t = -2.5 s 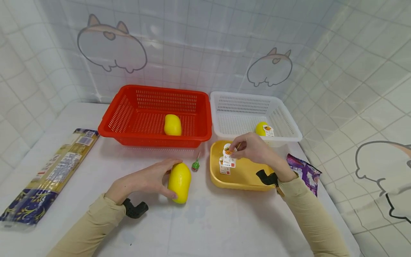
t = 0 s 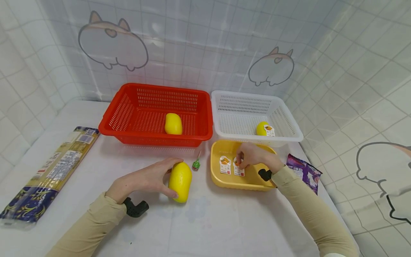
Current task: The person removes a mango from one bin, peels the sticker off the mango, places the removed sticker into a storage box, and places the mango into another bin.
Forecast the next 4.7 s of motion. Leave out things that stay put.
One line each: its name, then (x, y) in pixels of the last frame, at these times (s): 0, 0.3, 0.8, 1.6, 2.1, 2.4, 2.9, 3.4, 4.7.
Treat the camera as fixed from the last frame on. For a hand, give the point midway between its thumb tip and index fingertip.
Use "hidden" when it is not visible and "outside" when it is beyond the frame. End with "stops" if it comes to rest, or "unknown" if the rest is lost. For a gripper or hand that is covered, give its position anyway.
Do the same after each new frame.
right hand: (234, 167) (234, 167) (233, 168) (236, 169) (239, 168) (241, 168) (235, 166) (227, 164) (186, 172)

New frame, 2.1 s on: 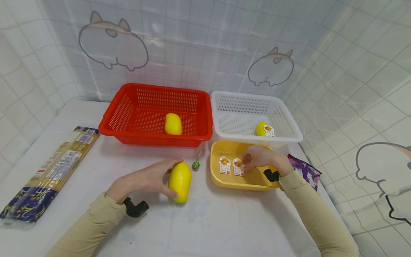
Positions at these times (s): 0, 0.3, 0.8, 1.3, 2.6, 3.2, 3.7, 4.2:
left hand: (175, 180) (175, 179) (175, 179) (174, 179) (173, 180) (173, 180) (171, 178) (154, 158)
right hand: (239, 168) (240, 168) (235, 166) (227, 164) (186, 172) (173, 174) stops

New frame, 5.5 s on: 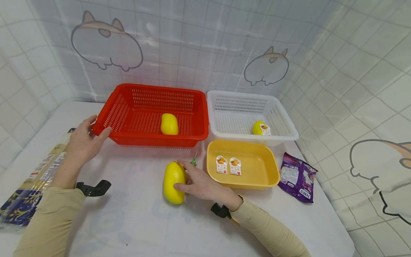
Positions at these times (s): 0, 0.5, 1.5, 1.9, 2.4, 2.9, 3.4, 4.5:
yellow mango: (175, 183) (174, 183) (172, 185) (171, 185) (170, 184) (171, 178) (174, 169) (176, 148)
right hand: (168, 175) (167, 175) (163, 179) (162, 179) (162, 178) (163, 171) (167, 162) (170, 140)

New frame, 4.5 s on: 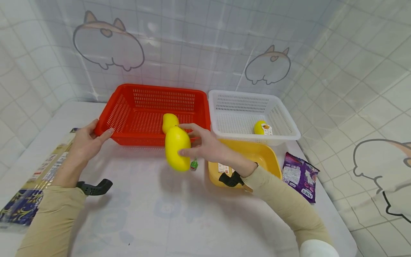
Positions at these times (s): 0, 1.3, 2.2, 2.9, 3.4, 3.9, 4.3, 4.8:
yellow mango: (178, 148) (181, 125) (180, 114) (181, 113) (184, 117) (187, 121) (185, 122) (181, 125)
right hand: (171, 140) (174, 116) (172, 106) (173, 105) (177, 109) (179, 113) (177, 116) (172, 118)

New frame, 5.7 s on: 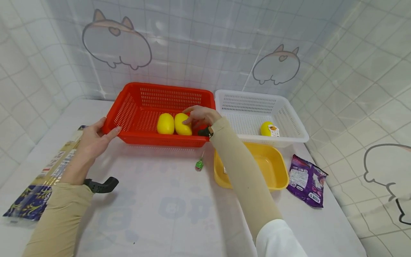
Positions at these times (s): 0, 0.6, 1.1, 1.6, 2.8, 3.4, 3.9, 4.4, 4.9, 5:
right hand: (176, 118) (175, 118) (176, 117) (176, 116) (183, 104) (192, 108) (205, 111) (219, 113) (234, 115) (237, 115)

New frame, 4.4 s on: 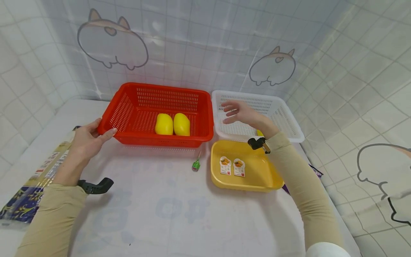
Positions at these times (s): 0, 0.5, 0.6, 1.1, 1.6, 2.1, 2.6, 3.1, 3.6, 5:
right hand: (216, 113) (231, 115) (233, 115) (244, 116) (253, 118) (261, 120) (262, 127) (257, 129) stops

